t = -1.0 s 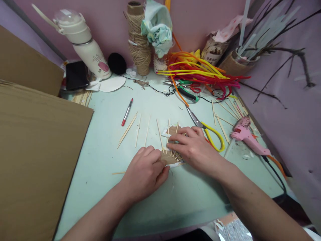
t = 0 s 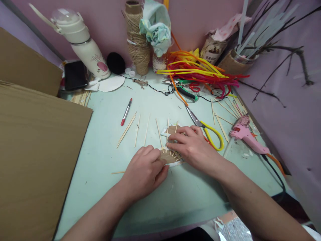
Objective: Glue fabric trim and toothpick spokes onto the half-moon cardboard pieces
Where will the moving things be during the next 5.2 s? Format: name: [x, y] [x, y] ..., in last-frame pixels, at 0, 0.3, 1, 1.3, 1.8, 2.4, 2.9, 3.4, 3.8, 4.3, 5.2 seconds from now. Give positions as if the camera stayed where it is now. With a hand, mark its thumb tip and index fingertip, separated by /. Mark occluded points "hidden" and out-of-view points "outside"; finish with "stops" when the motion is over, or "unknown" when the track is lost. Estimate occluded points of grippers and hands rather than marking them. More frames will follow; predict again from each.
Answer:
larger half-moon cardboard with toothpick spokes: [168, 158] [168, 158] [168, 158] [168, 157] [168, 158] [171, 168] [173, 172] [169, 170] [169, 169] stops
left hand: [166, 164]/[163, 168] [166, 163]/[163, 167] [166, 164]/[163, 168] [166, 164]/[163, 168] [166, 164]/[164, 166] [164, 163]/[164, 166] [167, 152]/[174, 149] [166, 150]/[172, 154] [167, 151]/[170, 155] [167, 152]/[171, 154] [166, 149]/[171, 153]
right hand: [172, 149]/[167, 148] [171, 149]/[166, 148] [171, 150]/[167, 148] [171, 150]/[167, 148] [172, 144]/[167, 144] [186, 139]/[176, 139] [182, 161]/[177, 158] [179, 164]/[173, 160] stops

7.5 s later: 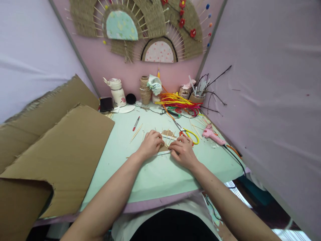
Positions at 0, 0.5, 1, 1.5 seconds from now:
left hand: [160, 142]/[164, 146] [159, 142]/[164, 145] [159, 142]/[164, 145] [141, 158]/[148, 155]

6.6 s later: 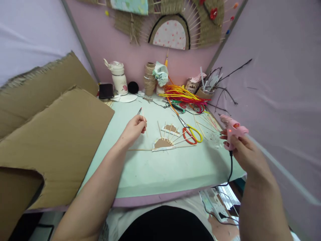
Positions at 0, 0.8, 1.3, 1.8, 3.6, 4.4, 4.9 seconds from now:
pink hot glue gun: [233, 130] [224, 139] [219, 142] [225, 143] stops
left hand: [145, 124]/[145, 123] [162, 147]/[157, 139] [160, 148]/[159, 141] [158, 140]/[158, 138] [139, 132]/[142, 132] [141, 132]/[144, 130] [147, 130]/[154, 126]
right hand: [229, 134]/[223, 134] [222, 144]/[223, 141] [219, 146]/[222, 142] [192, 141]/[187, 138] [203, 120]/[205, 117] [204, 123]/[206, 119] [204, 143]/[199, 140]

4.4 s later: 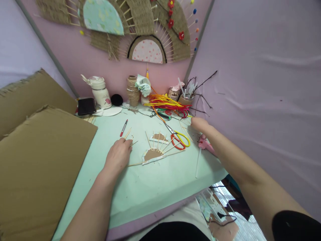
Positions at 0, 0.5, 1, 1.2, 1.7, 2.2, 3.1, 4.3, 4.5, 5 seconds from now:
left hand: [130, 146]/[132, 143] [135, 144]/[142, 138] [148, 151]/[155, 147] [149, 151]/[154, 147] [148, 151]/[153, 148] [150, 151]/[154, 148] [150, 151]/[154, 149] [151, 151]/[154, 151] [151, 152]/[153, 154] [151, 152]/[153, 154]
right hand: [190, 127]/[191, 124] [192, 147]/[187, 146] [171, 158]/[165, 155] [171, 158]/[165, 154] [170, 158]/[164, 155] [168, 158]/[164, 155] [167, 157]/[165, 156] stops

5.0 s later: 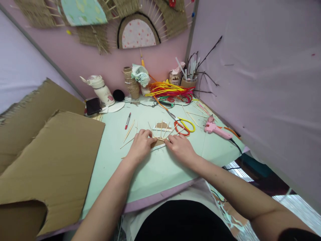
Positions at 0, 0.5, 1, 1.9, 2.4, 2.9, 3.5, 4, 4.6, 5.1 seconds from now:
right hand: [169, 142]/[167, 142] [169, 142]/[167, 141] [175, 142]/[172, 141] stops

